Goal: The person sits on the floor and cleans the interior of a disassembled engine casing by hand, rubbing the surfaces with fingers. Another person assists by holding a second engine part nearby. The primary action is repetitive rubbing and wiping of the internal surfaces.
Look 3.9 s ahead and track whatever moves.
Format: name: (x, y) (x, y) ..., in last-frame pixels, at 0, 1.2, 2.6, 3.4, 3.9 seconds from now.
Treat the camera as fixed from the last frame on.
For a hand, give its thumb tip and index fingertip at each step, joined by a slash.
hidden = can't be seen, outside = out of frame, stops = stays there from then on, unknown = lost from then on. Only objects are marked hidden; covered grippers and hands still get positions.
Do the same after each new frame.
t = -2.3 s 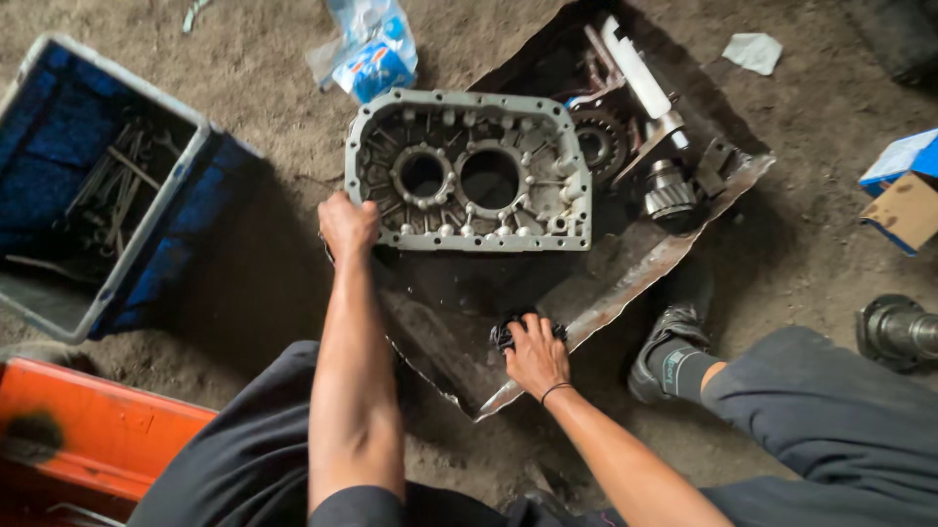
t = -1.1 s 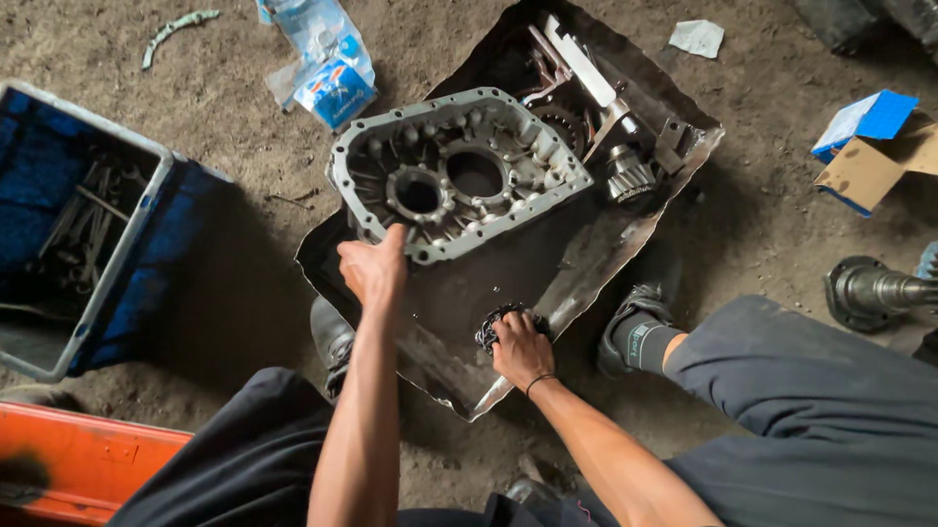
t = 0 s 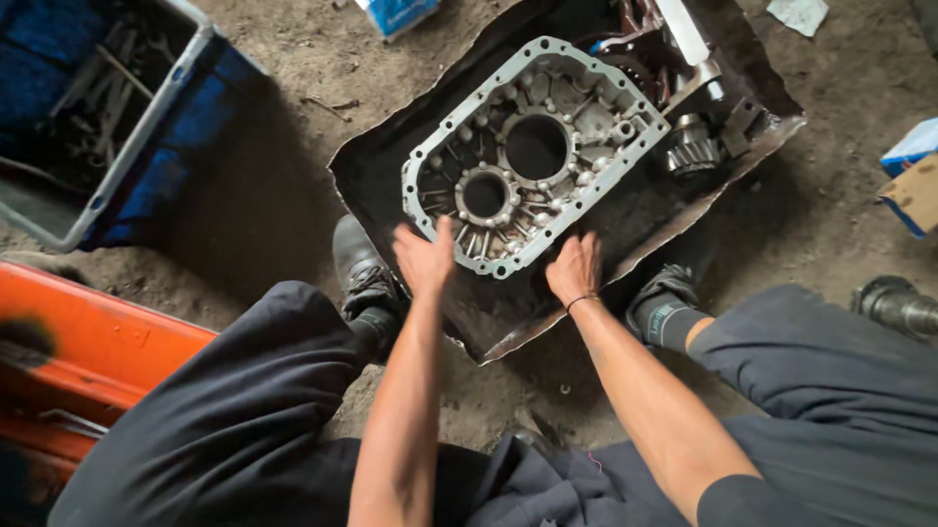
dark cleaning rag: hidden hidden (492, 164) (487, 161) (522, 179)
left hand: (445, 219)/(401, 227) (423, 188)/(396, 189) stops
right hand: (562, 263)/(569, 255) (531, 165)/(533, 151) (503, 165)/(490, 156) (492, 162)/(491, 159) (546, 152)/(547, 152)

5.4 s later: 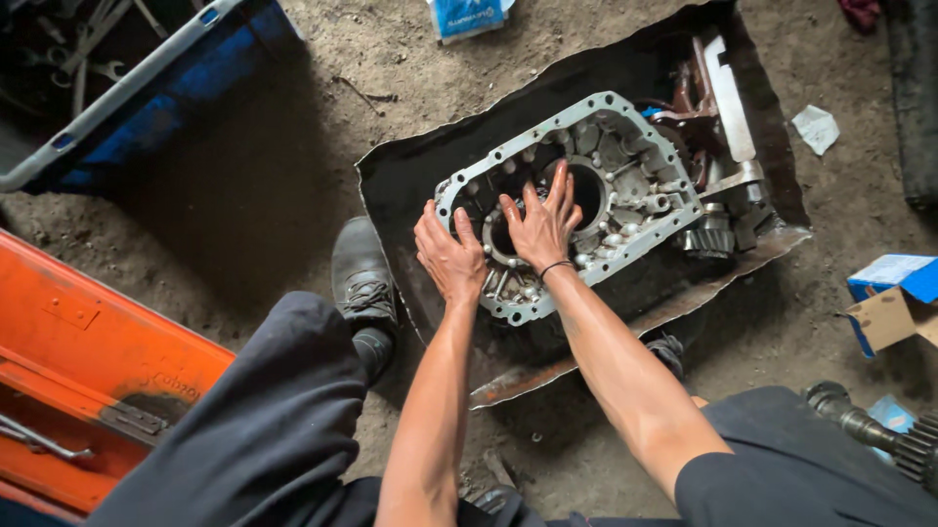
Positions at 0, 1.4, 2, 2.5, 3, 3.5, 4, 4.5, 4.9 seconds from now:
dark cleaning rag: (531, 202) (531, 195) (529, 193) (539, 194) (547, 227) (555, 186) (560, 155) (562, 146) (560, 142)
right hand: (502, 198)/(522, 184) (497, 213)/(530, 199) (498, 201)/(528, 191) (513, 212)/(532, 203) (552, 207)/(558, 201) (555, 161)/(569, 145) (554, 174)/(545, 160) (552, 180)/(543, 164) (547, 180)/(550, 168)

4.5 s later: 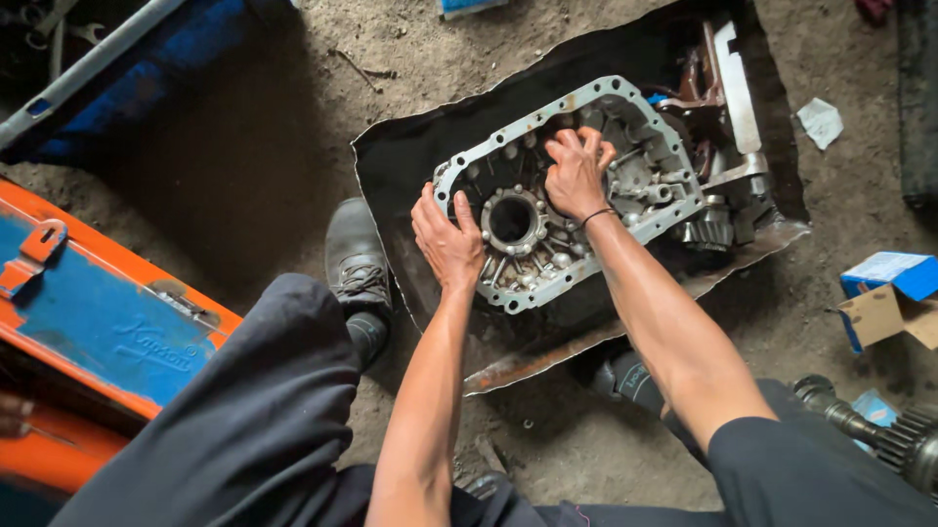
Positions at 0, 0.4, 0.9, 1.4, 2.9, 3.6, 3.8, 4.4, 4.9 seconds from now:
dark cleaning rag: (564, 135) (562, 131) (603, 120) (562, 132) (603, 126) (566, 137) (583, 123) (588, 124) (594, 122)
right hand: (552, 170)/(544, 153) (548, 169)/(550, 157) (568, 155)/(578, 149) (558, 171)/(551, 156) (570, 167)/(568, 155) (563, 169)/(549, 151) (566, 167)/(560, 157) (574, 160)/(571, 151) (576, 160)/(572, 150)

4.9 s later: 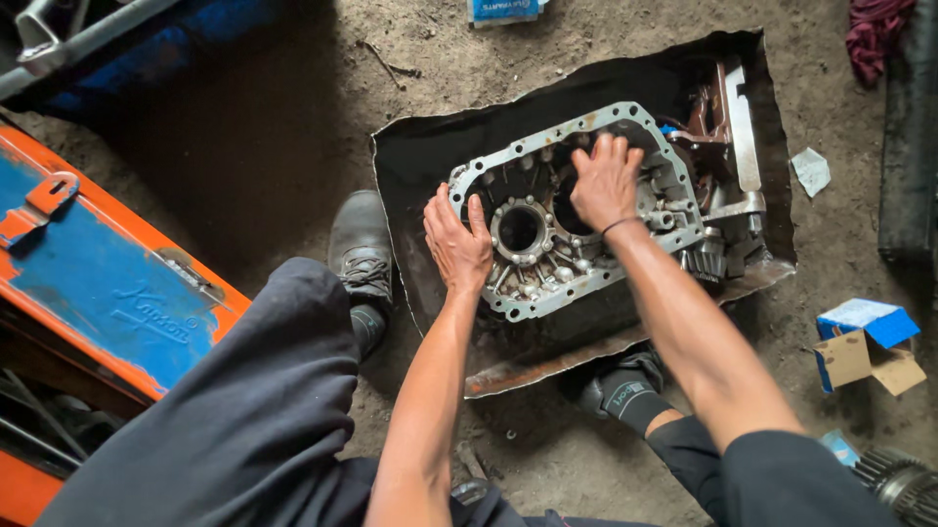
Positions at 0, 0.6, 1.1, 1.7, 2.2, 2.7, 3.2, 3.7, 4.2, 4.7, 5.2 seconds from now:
dark cleaning rag: (604, 141) (580, 147) (576, 149) (577, 146) (579, 150) (592, 139) (606, 136) (569, 153) (562, 151) (580, 149) (567, 157)
right hand: (583, 175)/(580, 165) (566, 177)/(563, 157) (565, 168)/(566, 148) (574, 174)/(573, 171) (566, 167)/(569, 166) (574, 172)/(577, 169) (572, 157)/(573, 155) (560, 175)/(561, 172) (558, 163)/(558, 160) (564, 176)/(559, 169) (559, 169)/(557, 160)

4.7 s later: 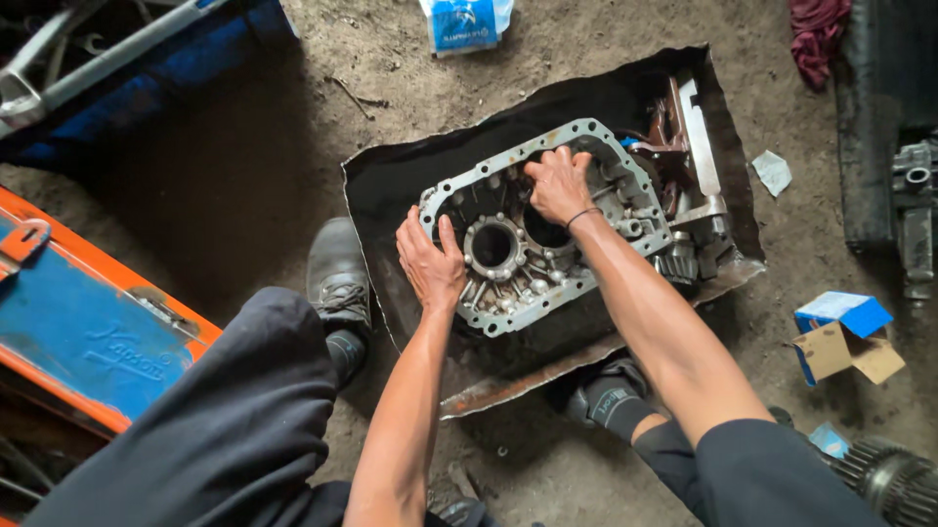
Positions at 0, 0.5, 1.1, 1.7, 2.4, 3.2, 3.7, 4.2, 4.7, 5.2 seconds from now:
dark cleaning rag: (550, 158) (538, 167) (540, 161) (539, 160) (531, 169) (517, 180) (514, 184) (510, 183) (509, 179) (519, 177)
right hand: (536, 185)/(531, 178) (531, 179)/(528, 171) (536, 183)/(533, 175) (540, 183)/(527, 174) (519, 178)/(528, 175) (508, 190)/(513, 176) (506, 191)/(510, 176) (505, 196)/(510, 183) (505, 188)/(508, 189) (511, 184)/(512, 178)

